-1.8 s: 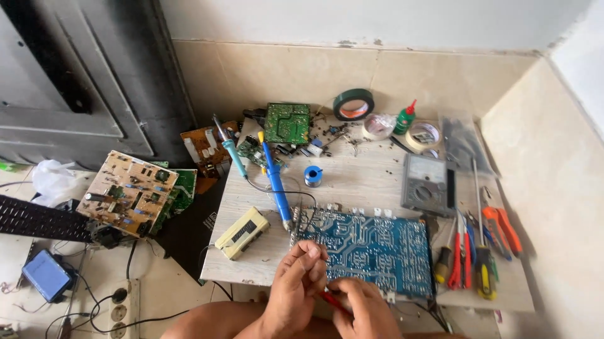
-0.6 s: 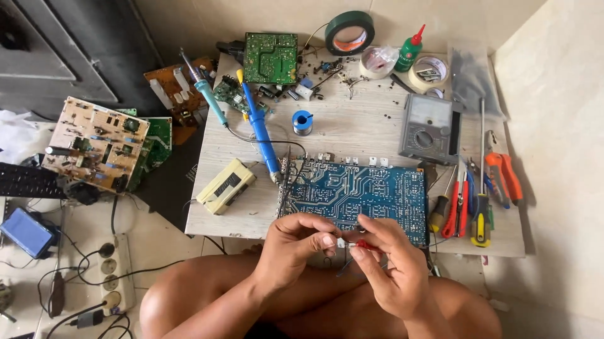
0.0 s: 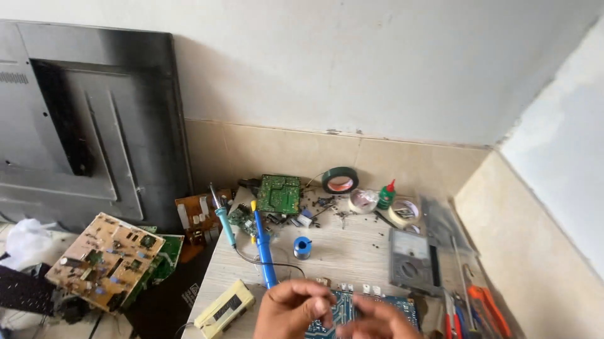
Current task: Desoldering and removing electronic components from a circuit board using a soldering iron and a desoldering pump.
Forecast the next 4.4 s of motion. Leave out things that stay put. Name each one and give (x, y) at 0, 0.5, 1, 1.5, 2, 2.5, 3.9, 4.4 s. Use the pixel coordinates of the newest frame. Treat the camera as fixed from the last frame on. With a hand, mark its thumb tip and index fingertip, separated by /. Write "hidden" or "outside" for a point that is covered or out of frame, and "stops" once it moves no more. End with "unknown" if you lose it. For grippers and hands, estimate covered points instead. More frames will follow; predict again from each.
small red-handled cutters: outside outside (382, 337) (378, 336) (374, 334) (371, 332) (359, 335) (361, 335)
small electronic component: hidden hidden (318, 304) (328, 312) (342, 323) (344, 324) (345, 329) (346, 330)
left hand: (326, 304)/(324, 300) (292, 288)/(292, 278) (311, 302)/(313, 297) (320, 310)/(325, 305) (332, 323)/(335, 317) (336, 322)/(338, 319) (340, 329)/(343, 325) (340, 330)/(342, 326)

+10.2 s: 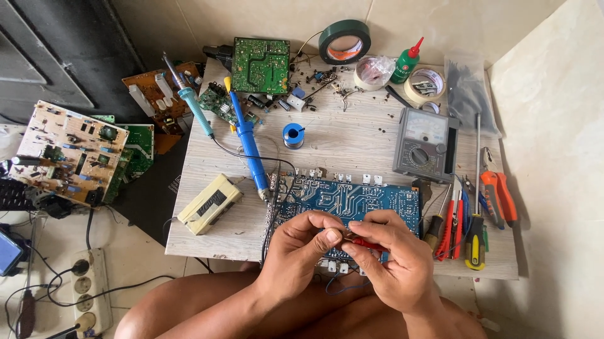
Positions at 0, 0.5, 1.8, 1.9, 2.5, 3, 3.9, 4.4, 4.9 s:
small red-handled cutters: (362, 244) (362, 243) (361, 244) (362, 243) (362, 244) (362, 243) (336, 297) (322, 326) (322, 326)
left hand: (336, 233)/(339, 233) (336, 233)/(339, 236) (337, 234)/(339, 237) (337, 234)/(340, 238) (338, 235)/(340, 239) (338, 235)/(341, 238) (257, 218)/(253, 210) (186, 198)/(188, 183) (163, 201)/(166, 187)
right hand: (348, 247)/(354, 225) (349, 245)/(353, 225) (350, 246)/(354, 225) (351, 247)/(355, 224) (352, 245)/(354, 225) (352, 245)/(354, 225) outside (456, 257)/(461, 256) (453, 251)/(457, 269)

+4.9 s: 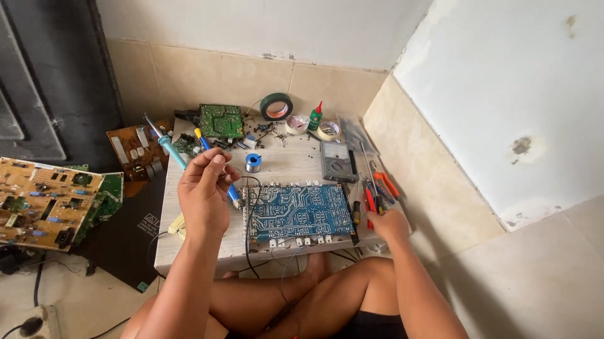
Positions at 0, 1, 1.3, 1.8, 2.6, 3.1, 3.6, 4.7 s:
pair of red utility knives: (370, 205) (415, 217) (446, 215) (352, 170) hidden hidden hidden hidden
left hand: (217, 157)/(217, 151) (249, 170)/(251, 162) (248, 175)/(249, 165) (291, 184)/(287, 191) (303, 196)/(304, 192) (304, 200)/(305, 196) (307, 201)/(306, 197) (310, 197)/(310, 194)
right hand: (370, 214)/(376, 227) (422, 219)/(421, 210) (458, 220)/(460, 211) (361, 156)/(348, 149) (319, 194)/(316, 190) (326, 192)/(319, 186) (326, 194)/(319, 188) (330, 195)/(325, 188)

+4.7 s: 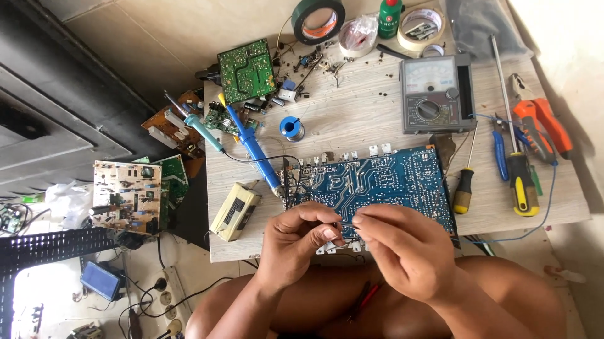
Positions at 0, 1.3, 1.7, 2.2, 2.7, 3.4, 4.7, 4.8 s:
left hand: (333, 231)/(337, 221) (342, 234)/(346, 226) (343, 232)/(347, 223) (343, 231)/(348, 223) stops

